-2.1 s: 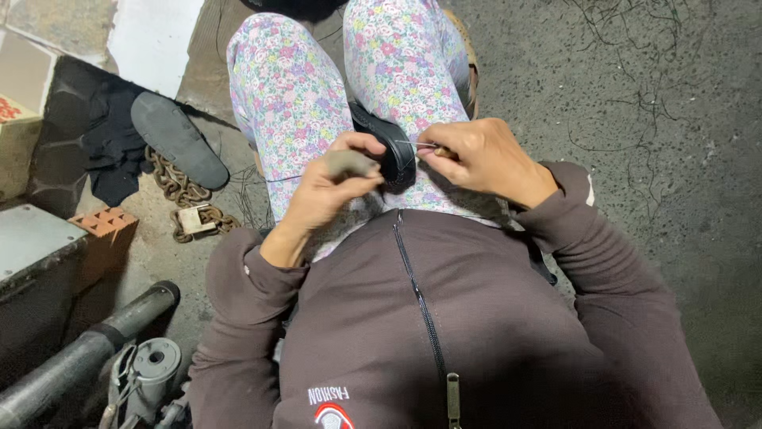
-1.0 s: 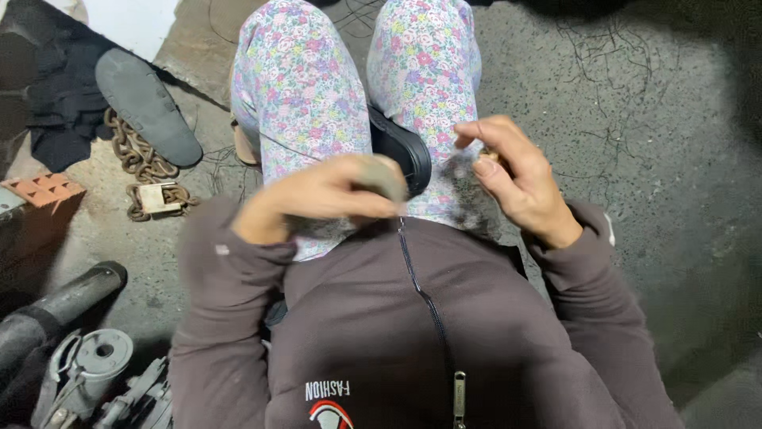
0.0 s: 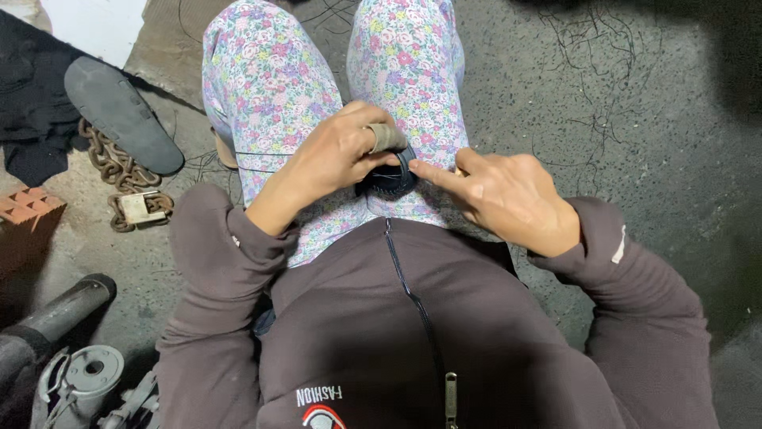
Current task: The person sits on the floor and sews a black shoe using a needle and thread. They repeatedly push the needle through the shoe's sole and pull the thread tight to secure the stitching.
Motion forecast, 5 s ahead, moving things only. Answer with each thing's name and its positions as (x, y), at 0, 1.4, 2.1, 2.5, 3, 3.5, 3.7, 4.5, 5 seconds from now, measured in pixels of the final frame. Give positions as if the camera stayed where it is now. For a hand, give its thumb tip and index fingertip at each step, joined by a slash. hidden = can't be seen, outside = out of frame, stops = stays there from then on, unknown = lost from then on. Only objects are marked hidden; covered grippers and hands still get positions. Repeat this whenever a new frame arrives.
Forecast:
wooden-handled sewing awl: (450, 174) (440, 194) (437, 199) (430, 202) (437, 195) (497, 212) (477, 215) (433, 208) (428, 208)
black thread: (264, 162) (383, 197) (283, 203) (278, 206) (287, 208) (430, 198) (429, 203) (294, 195) (290, 193)
left hand: (400, 158)/(392, 145) (376, 215)/(363, 221) (399, 210)/(400, 180) (387, 203)/(383, 174) (397, 216)/(398, 179) (403, 185)/(391, 160) (384, 205)/(384, 199) (392, 203)/(390, 204) (383, 199)/(383, 201)
right hand: (452, 183)/(418, 165) (442, 203)/(420, 192) (439, 208)/(416, 194) (435, 213)/(412, 199) (435, 204)/(413, 191) (501, 225)/(464, 202) (455, 234)/(448, 199) (429, 214)/(430, 206) (430, 212)/(423, 206)

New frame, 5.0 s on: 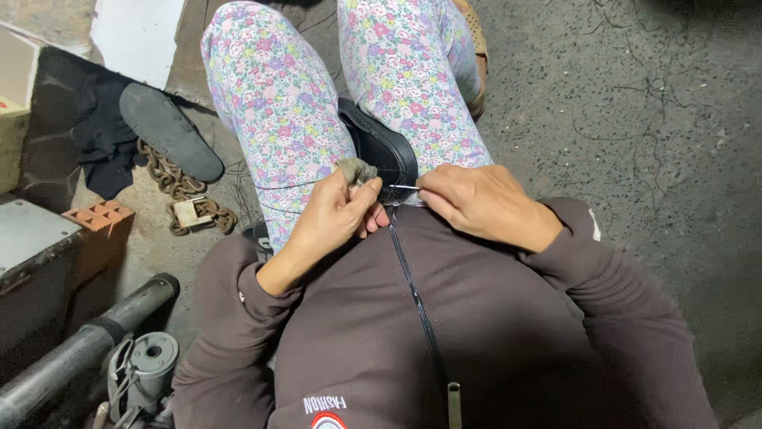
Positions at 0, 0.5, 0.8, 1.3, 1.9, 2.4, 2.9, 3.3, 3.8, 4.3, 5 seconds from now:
black slide sandal: (382, 145) (385, 148) (378, 139) (380, 146) (380, 146) (380, 146) (385, 138) (384, 142) (384, 137) (380, 125) (380, 125)
wooden-handled sewing awl: (426, 189) (725, 76) (429, 157) (440, 145) (462, 141) (452, 155) (457, 153) (456, 153) (444, 158) stops
black thread: (292, 185) (428, 186) (290, 185) (383, 140) (420, 172) (300, 183) (271, 155) (271, 155) (271, 155) (385, 176) (289, 182)
left hand: (380, 184)/(382, 186) (371, 181)/(378, 165) (375, 188)/(390, 181) (374, 33)/(375, 33) (373, 102)/(379, 115) (157, 125)/(143, 124) (385, 137)/(387, 115) (397, 137)/(394, 122) (398, 127)/(397, 123) (377, 163)/(377, 156) (393, 176)/(384, 161)
right hand: (427, 193)/(421, 188) (654, 121)/(644, 125) (423, 165)/(422, 152) (410, 170)/(420, 175) (430, 169)/(433, 173) (448, 168)/(416, 150) (445, 167)/(416, 153) (456, 164)/(419, 152) (443, 161)/(413, 154) (439, 156)/(414, 150) (437, 156)/(413, 151)

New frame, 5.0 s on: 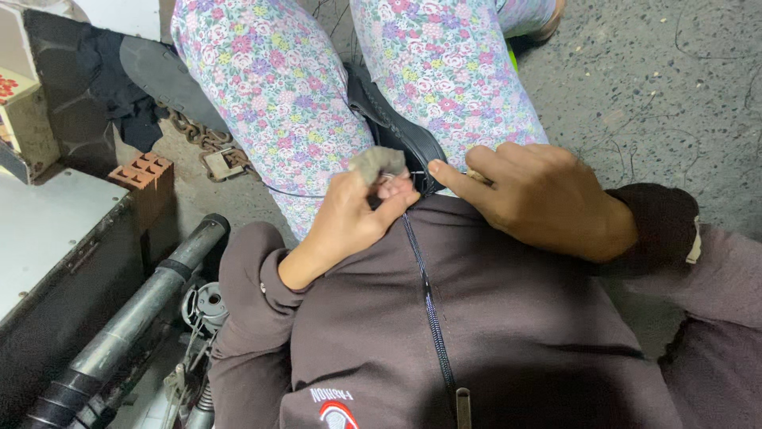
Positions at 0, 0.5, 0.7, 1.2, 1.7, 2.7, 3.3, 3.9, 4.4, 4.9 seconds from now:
black slide sandal: (398, 131) (403, 140) (401, 136) (401, 136) (401, 136) (397, 154) (396, 159) (379, 153) (380, 163) (380, 163)
wooden-handled sewing awl: (474, 175) (534, 187) (513, 194) (478, 225) (453, 206) (475, 170) (467, 146) (466, 191) (504, 207) (523, 203)
black thread: (300, 193) (460, 181) (311, 190) (303, 198) (303, 203) (286, 199) (423, 162) (255, 221) (454, 203) (335, 211)
left hand: (415, 193)/(403, 175) (405, 172)/(398, 154) (392, 202)/(395, 188) (436, 194)/(425, 191) (409, 188)/(415, 180) (390, 206)/(394, 201) outside (347, 230)/(358, 232) (352, 261)/(365, 251) (154, 120)/(178, 136)
right hand: (469, 173)/(438, 168) (541, 199)/(496, 174) (488, 219)/(485, 180) (445, 223)/(441, 225) (452, 211)/(449, 199) (450, 185)/(448, 175) (432, 177)/(441, 176) (440, 193)/(429, 155) (474, 224)/(475, 208) (505, 214)/(487, 166)

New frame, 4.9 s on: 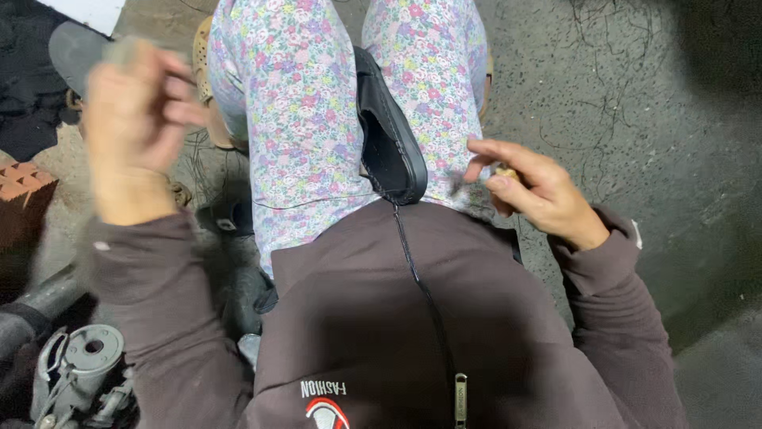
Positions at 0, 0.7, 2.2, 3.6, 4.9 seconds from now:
wooden-handled sewing awl: (500, 174) (459, 194) (440, 190) (469, 212) (551, 147)
black thread: (316, 200) (277, 156) (277, 191) (302, 181) (447, 179)
left hand: (168, 56)/(185, 82) (403, 175)/(404, 157) (380, 212)/(385, 210) (397, 212)/(392, 198) (386, 187)/(391, 178)
right hand: (488, 182)/(471, 148) (454, 205)/(424, 188) (438, 197)/(418, 190) (433, 211)/(437, 201) (534, 164)/(542, 112)

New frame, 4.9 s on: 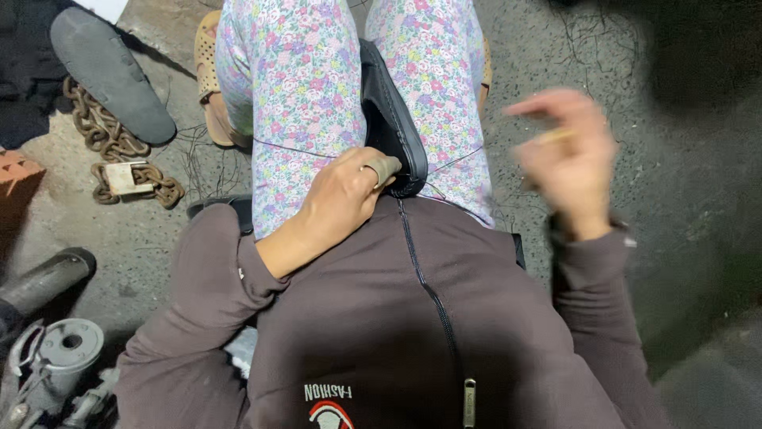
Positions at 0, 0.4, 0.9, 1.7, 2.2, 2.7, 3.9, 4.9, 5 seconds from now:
black slide sandal: (392, 119) (388, 105) (383, 103) (383, 103) (387, 96) (386, 97) (382, 105) stops
wooden-handled sewing awl: (551, 137) (457, 160) (454, 154) (481, 169) (460, 169) (461, 167) (442, 165) (435, 170) (435, 170)
black thread: (452, 162) (450, 99) (440, 99) (308, 141) (265, 111) (265, 111) (275, 141) (280, 158) (280, 156)
left hand: (388, 175)/(394, 166) (382, 161)/(384, 154) outside/(424, 6) (113, 41)/(110, 49) (385, 133)/(385, 108) (409, 148)/(383, 142) (401, 187)/(408, 186) (382, 192)/(363, 196) (385, 190)/(369, 195)
right hand: (534, 155)/(544, 103) (425, 174)/(434, 174) (421, 176)/(429, 176) (471, 176)/(452, 148) (458, 181)/(424, 161) (460, 177)/(424, 164) (443, 175)/(416, 166) (435, 179)/(410, 168) (437, 179)/(413, 168)

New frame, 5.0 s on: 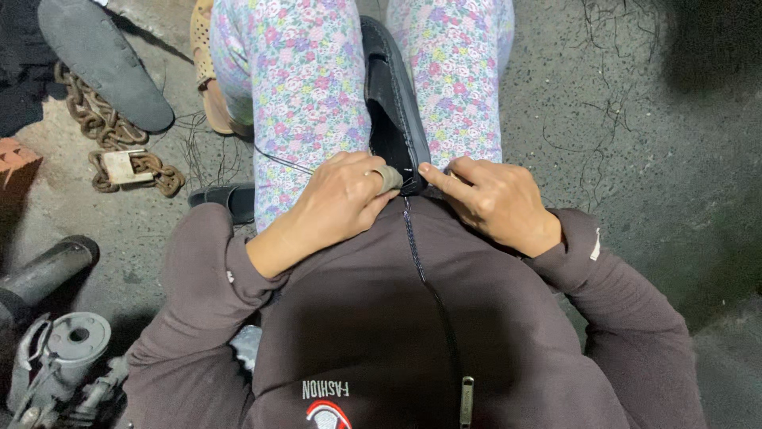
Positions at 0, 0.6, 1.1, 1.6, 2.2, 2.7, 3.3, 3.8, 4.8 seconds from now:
wooden-handled sewing awl: (448, 174) (449, 173) (446, 172) (505, 178) (474, 193) (445, 193) (461, 190) (472, 196) outside
black thread: (286, 163) (371, 180) (290, 165) (293, 159) (307, 155) (286, 152) (305, 157) (310, 160) (457, 150)
left hand: (394, 194)/(378, 198) (347, 195)/(343, 206) (399, 169)/(402, 164) (410, 170)/(404, 146) (403, 188)/(390, 191) (396, 183)/(393, 190) (405, 194)/(387, 195) (421, 198)/(395, 201) (377, 174)/(383, 157)
right hand: (449, 183)/(424, 171) (449, 183)/(423, 170) (446, 181)/(421, 168) (507, 197)/(464, 172) (440, 199)/(441, 181) (442, 200)/(435, 188) (457, 197)/(449, 185) (449, 200)/(449, 185) outside

